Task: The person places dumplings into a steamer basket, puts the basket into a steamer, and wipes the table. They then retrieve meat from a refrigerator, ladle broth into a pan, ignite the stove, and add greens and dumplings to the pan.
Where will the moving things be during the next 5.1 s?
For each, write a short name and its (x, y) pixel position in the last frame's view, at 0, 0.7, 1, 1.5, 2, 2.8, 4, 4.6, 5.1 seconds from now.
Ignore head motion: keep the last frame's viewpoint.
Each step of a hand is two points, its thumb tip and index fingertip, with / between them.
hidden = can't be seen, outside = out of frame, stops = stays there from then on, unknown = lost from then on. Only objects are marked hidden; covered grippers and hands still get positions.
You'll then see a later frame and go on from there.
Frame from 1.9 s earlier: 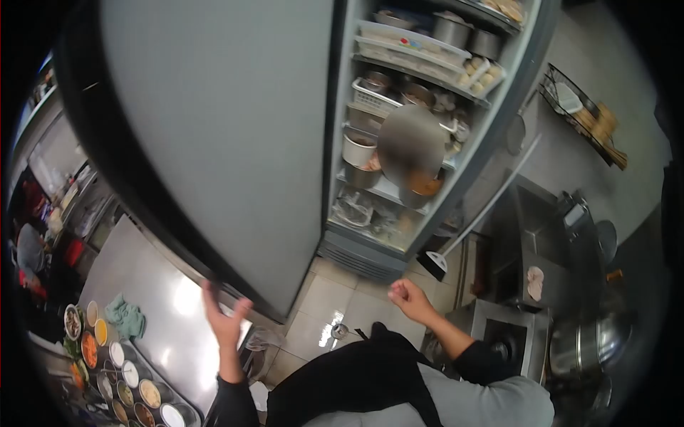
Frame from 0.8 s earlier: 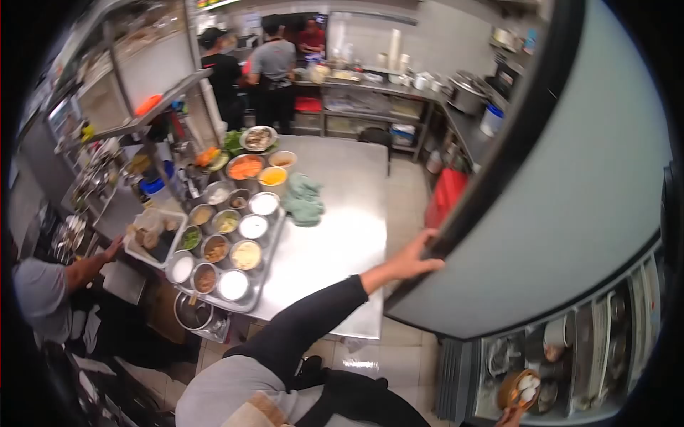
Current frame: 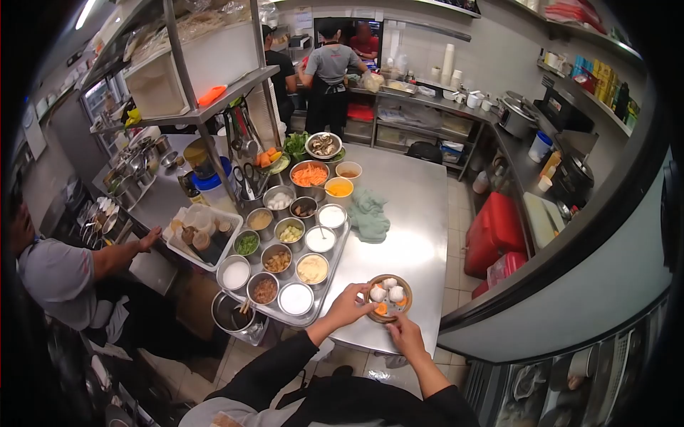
left hand: (376, 302)/(369, 284) (377, 301)/(381, 282) (379, 302)/(380, 287) (374, 294)/(365, 280) (388, 312)/(377, 293) (381, 285)/(389, 275) (376, 291)/(388, 283) (380, 285)/(379, 280) (378, 283)/(379, 274)
right hand: (391, 322)/(395, 312) (459, 324)/(465, 315) (426, 309)/(430, 301) (421, 289)/(423, 289) (395, 296)/(401, 279) (428, 323)/(435, 318) (471, 326)/(494, 320) (398, 322)/(404, 304) (403, 304)/(409, 289)

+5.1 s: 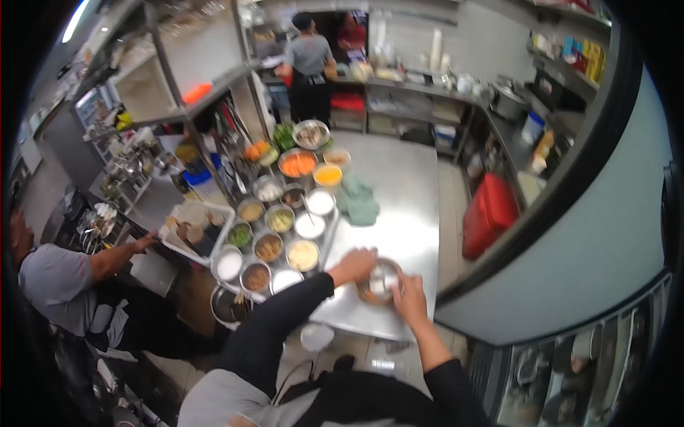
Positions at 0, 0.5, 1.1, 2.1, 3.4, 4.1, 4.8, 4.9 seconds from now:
grey refrigerator door: (582, 256) (582, 256) (582, 256) (542, 313) (571, 357) stops
bamboo steamer basket with dumplings: (379, 282) (379, 282) (379, 281) (378, 278) (391, 283) (442, 300) (448, 305) (449, 309)
left hand: (368, 266)/(369, 258) (369, 266)/(368, 254) (381, 270)/(369, 266) (362, 300)/(364, 271) (380, 304)/(375, 289) (425, 322)/(422, 304) (360, 196)/(360, 179) (360, 198)/(358, 184)
right hand: (393, 286)/(399, 270) (392, 283)/(396, 273) (391, 286)/(398, 273) (431, 318)/(459, 310) (536, 413)/(529, 416) (453, 345)/(460, 322) (454, 326)/(458, 321) (454, 331)/(458, 326)

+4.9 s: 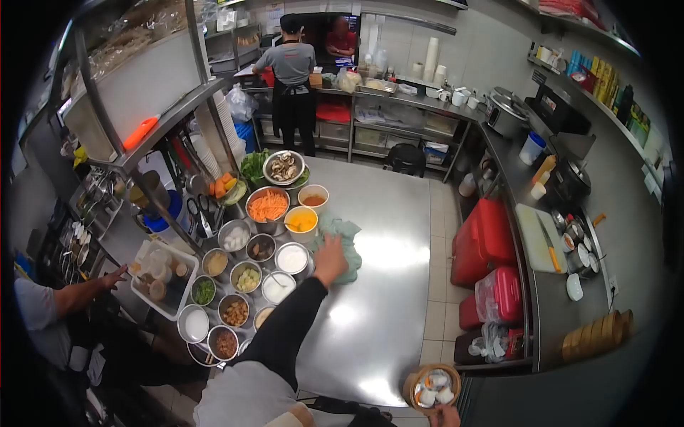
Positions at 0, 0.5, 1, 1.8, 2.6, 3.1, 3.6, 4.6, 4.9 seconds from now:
bamboo steamer basket with dumplings: (432, 389) (440, 404) outside hidden hidden hidden hidden hidden hidden
green cloth: (342, 262) (413, 299) (335, 344) hidden hidden hidden (337, 333) stops
left hand: (338, 253)/(336, 236) (418, 315)/(417, 300) (332, 350)/(333, 335) unknown
right hand: (434, 412)/(439, 406) outside/(441, 426) outside unknown

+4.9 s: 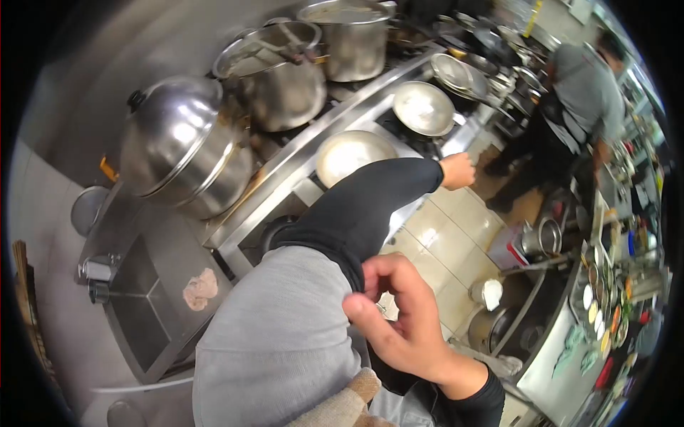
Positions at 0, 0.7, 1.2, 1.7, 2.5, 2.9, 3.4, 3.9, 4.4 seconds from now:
left hand: (462, 178)/(460, 176) (596, 232)/(597, 228) unknown
right hand: (358, 295)/(370, 287) (556, 407)/(568, 389) (616, 307)/(618, 297) (633, 286)/(629, 280) (589, 387)/(590, 387) (574, 411)/(575, 410) unknown

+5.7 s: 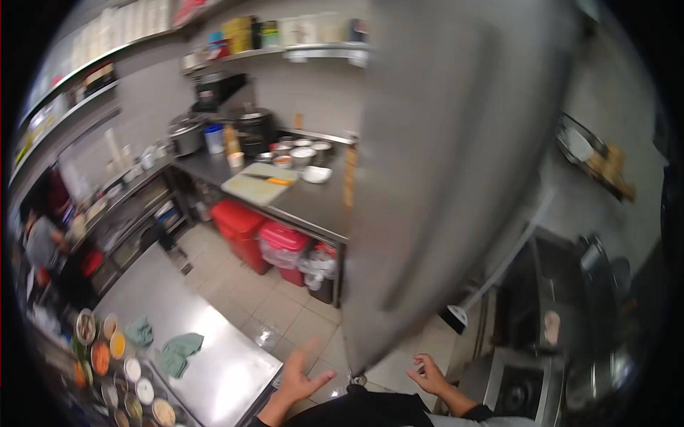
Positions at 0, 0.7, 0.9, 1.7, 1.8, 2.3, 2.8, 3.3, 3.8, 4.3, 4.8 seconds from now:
grey refrigerator door: (449, 160) (266, 167) (265, 172) (269, 193) (268, 201) (368, 202) (393, 166) (265, 136) (265, 146) (284, 183) (263, 261)
shallow metal bowl of meat: hidden (428, 89) (428, 89) (428, 89) (428, 89) (428, 89) (428, 89) (428, 89) (425, 87) (385, 178) (227, 389)
piece of sliced meat: hidden hidden hidden hidden hidden hidden hidden hidden hidden (394, 183) (233, 386)
left hand: (333, 374)/(317, 344) (241, 282)/(215, 271) (241, 282)/(214, 273) (242, 283)/(213, 276) (247, 285)/(215, 284) (329, 341)/(295, 322) (343, 342)/(314, 319) (274, 315)/(243, 300) (265, 306)/(235, 295) (246, 297)/(217, 289) (227, 402)/(224, 396)
right hand: (421, 360)/(424, 353) (422, 380)/(430, 379) (415, 387)/(424, 385) (417, 385)/(421, 386) (418, 383)/(421, 386) (387, 361)/(394, 363) (426, 400)/(432, 392) (437, 310)/(441, 311) (434, 93)/(433, 89) (418, 195)/(415, 189) (249, 383)/(242, 384)

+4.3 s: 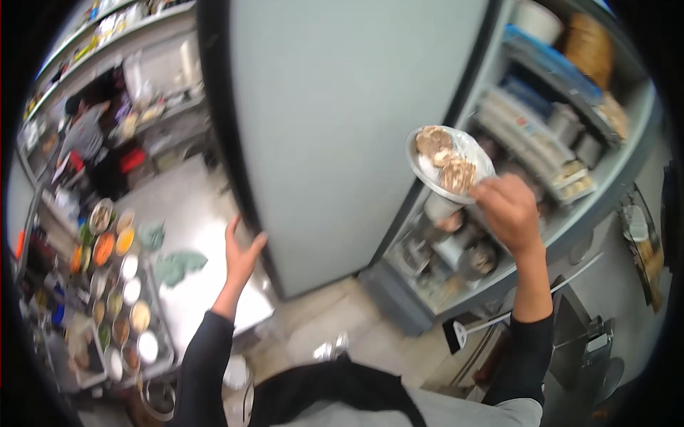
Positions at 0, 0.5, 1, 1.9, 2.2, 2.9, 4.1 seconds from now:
grey refrigerator door: (342, 133) (291, 205) stops
shallow metal bowl of meat: (450, 163) (207, 316) (196, 313) (205, 320) (197, 318) (189, 329) (189, 329)
piece of sliced meat: (457, 174) (213, 316) (201, 311) (209, 317) (202, 315) (183, 306) (173, 319)
left hand: (261, 235)/(236, 218) (201, 329)/(202, 321) (206, 328)/(192, 329) (212, 333)/(199, 334) (203, 333)/(188, 331) (183, 309)/(183, 305) (166, 323)/(168, 319)
right hand: (479, 197)/(478, 189) (230, 319)/(223, 317) (209, 318)/(212, 312) (205, 313)/(213, 305) (202, 314)/(208, 308) (190, 312)/(189, 307) (193, 313)/(197, 307)

